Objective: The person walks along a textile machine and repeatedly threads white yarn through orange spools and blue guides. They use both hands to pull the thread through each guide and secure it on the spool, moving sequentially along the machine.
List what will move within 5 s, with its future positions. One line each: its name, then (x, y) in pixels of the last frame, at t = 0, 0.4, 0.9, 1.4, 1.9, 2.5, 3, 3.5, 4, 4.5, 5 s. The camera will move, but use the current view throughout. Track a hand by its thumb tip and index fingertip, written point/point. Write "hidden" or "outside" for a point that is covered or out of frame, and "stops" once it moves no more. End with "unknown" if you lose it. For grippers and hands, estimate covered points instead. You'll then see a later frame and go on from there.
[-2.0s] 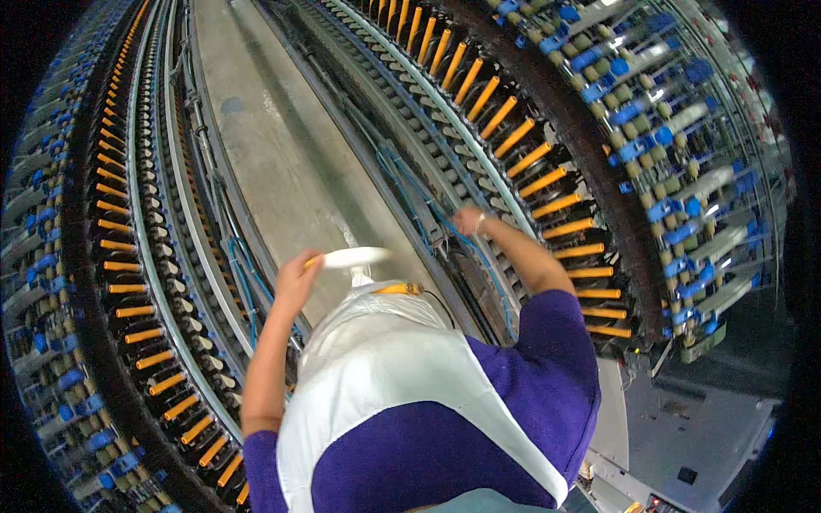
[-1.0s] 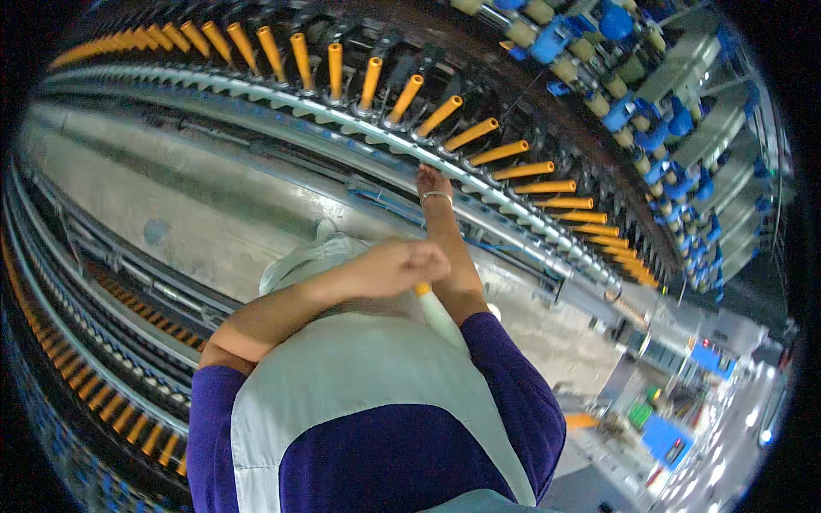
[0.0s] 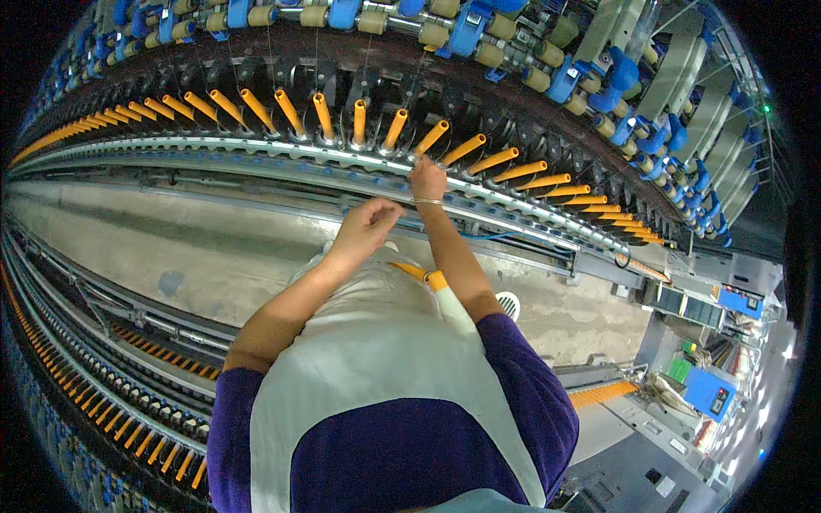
orange spool tube: (431, 139) (498, 102) (433, 243) (452, 202) (454, 178) (510, 341) (519, 297) (539, 282) (512, 236) (517, 119) (429, 141)
left hand: (398, 214)/(402, 217) (370, 215)/(376, 215) (400, 233)/(413, 211) (359, 245)/(398, 240) (374, 229)/(401, 216) (484, 329)/(489, 325) (481, 285)/(483, 290) (493, 269)/(498, 272) (497, 242)/(491, 233) (434, 89)/(448, 97) (456, 77)/(468, 88)
right hand: (415, 162)/(417, 167) (450, 117)/(456, 122) (491, 283)/(492, 258) (553, 141)/(537, 146) (687, 359)/(689, 346) (547, 366)/(548, 354) (545, 360)/(543, 348) (446, 359)/(447, 360) (507, 250)/(511, 226) (515, 115)/(524, 114) (424, 132)/(432, 132)

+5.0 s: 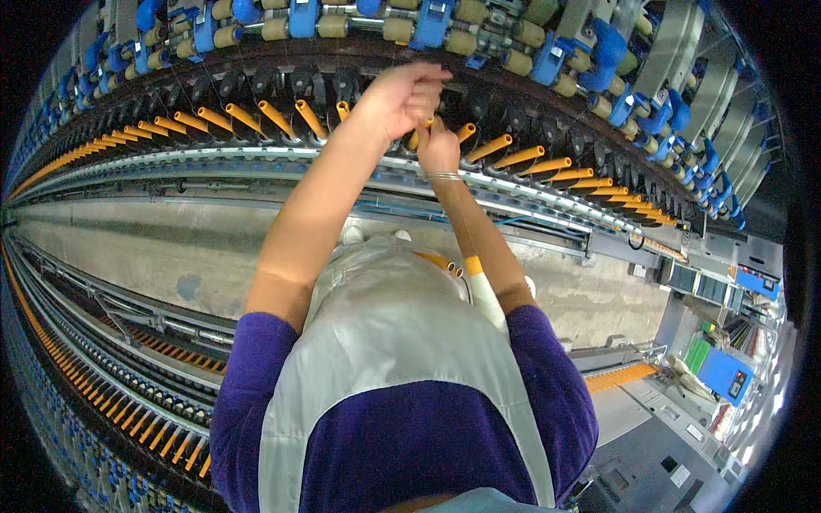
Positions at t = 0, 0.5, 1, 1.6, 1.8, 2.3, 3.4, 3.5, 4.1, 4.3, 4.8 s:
left hand: (436, 68)/(449, 77) (382, 190)/(387, 193) (380, 187)/(385, 194) (385, 196)/(385, 201) (349, 172)/(354, 176) (407, 131)/(417, 134) (422, 179)/(404, 148) (423, 177)/(405, 147) (436, 176)/(437, 169) (420, 157)/(436, 153) (427, 165)/(440, 168)
right hand: (415, 125)/(424, 124) (410, 180)/(413, 179) (421, 192)/(426, 188) (444, 211)/(449, 207) (425, 171)/(430, 174) (450, 179)/(448, 175) (456, 218)/(452, 213) (451, 215)/(447, 210) (547, 137)/(528, 147) (421, 190)/(408, 186) (548, 54)/(550, 57)

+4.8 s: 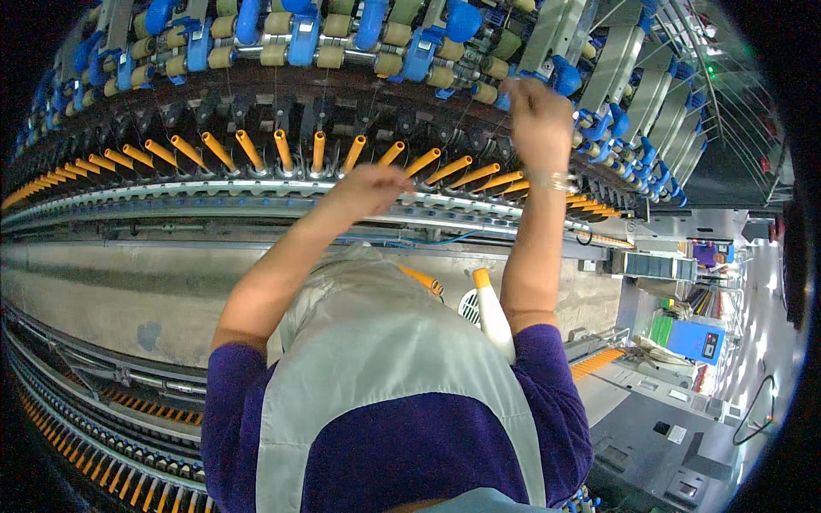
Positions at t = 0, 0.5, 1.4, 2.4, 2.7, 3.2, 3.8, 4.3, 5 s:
white yarn bobbin with orange tip: (493, 314) (493, 314) (500, 323) (371, 391) stops
left hand: (402, 188)/(413, 190) (441, 173)/(451, 169) (496, 289)/(473, 310) (260, 269)/(250, 279) (188, 309)/(187, 307) (185, 393)/(184, 390) (103, 346)/(110, 348) (73, 359)/(76, 357) (16, 317)/(18, 318)
right hand: (511, 85)/(511, 86) (454, 55)/(459, 56) (469, 55)/(480, 56) (317, 287)/(330, 291) (279, 260)/(278, 280) (161, 302)/(174, 296) (97, 321)/(95, 301) (57, 333)/(52, 327) (15, 303)/(17, 298)

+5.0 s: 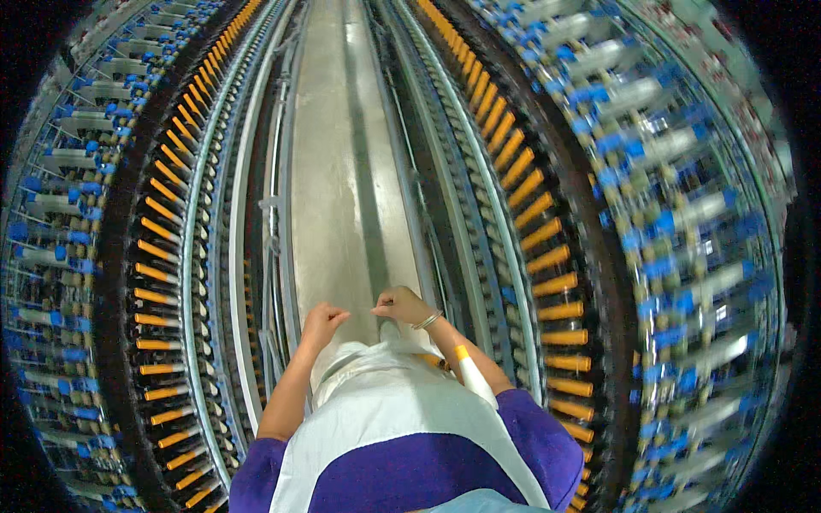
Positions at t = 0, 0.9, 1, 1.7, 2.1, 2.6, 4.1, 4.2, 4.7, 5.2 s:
left hand: (348, 316)/(344, 314) (360, 60)/(360, 63) (352, 52)/(353, 54) (340, 1)/(341, 1) outside outside outside outside outside outside
right hand: (375, 313)/(383, 311) (384, 61)/(387, 64) (374, 52)/(377, 55) (346, 4)/(349, 5) outside outside outside outside outside outside

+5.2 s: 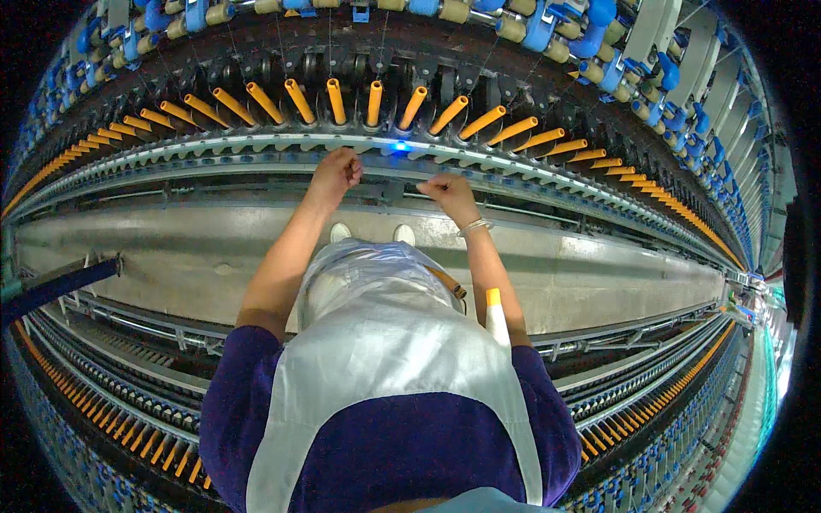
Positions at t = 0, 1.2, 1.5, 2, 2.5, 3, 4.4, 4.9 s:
left hand: (352, 151)/(358, 156) (427, 94)/(427, 95) (401, 137)/(399, 124) (409, 152)/(395, 127) (414, 150)/(402, 123) (412, 149)/(397, 123) (400, 161)/(414, 159) (449, 74)/(463, 61)
right hand: (421, 191)/(424, 189) (434, 158)/(431, 151) (458, 162)/(453, 155) (452, 167)/(448, 164) (448, 157)/(444, 151) (442, 152)/(440, 148) (421, 153)/(413, 144) outside

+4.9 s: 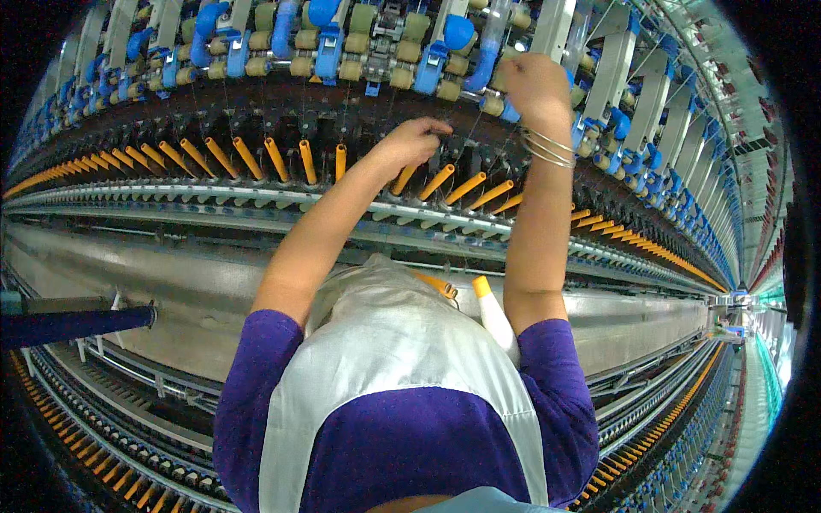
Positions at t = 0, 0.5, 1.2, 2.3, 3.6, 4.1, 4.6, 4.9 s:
left hand: (440, 145)/(451, 133) (429, 196)/(444, 181) (173, 332)/(169, 321) (160, 483)/(157, 481) (123, 496)/(121, 490) (126, 443)/(126, 445) unknown
right hand: (510, 70)/(511, 73) (457, 63)/(463, 73) (226, 304)/(200, 295) (115, 493)/(111, 485) (80, 453)/(79, 446) (83, 445)/(82, 441) stops

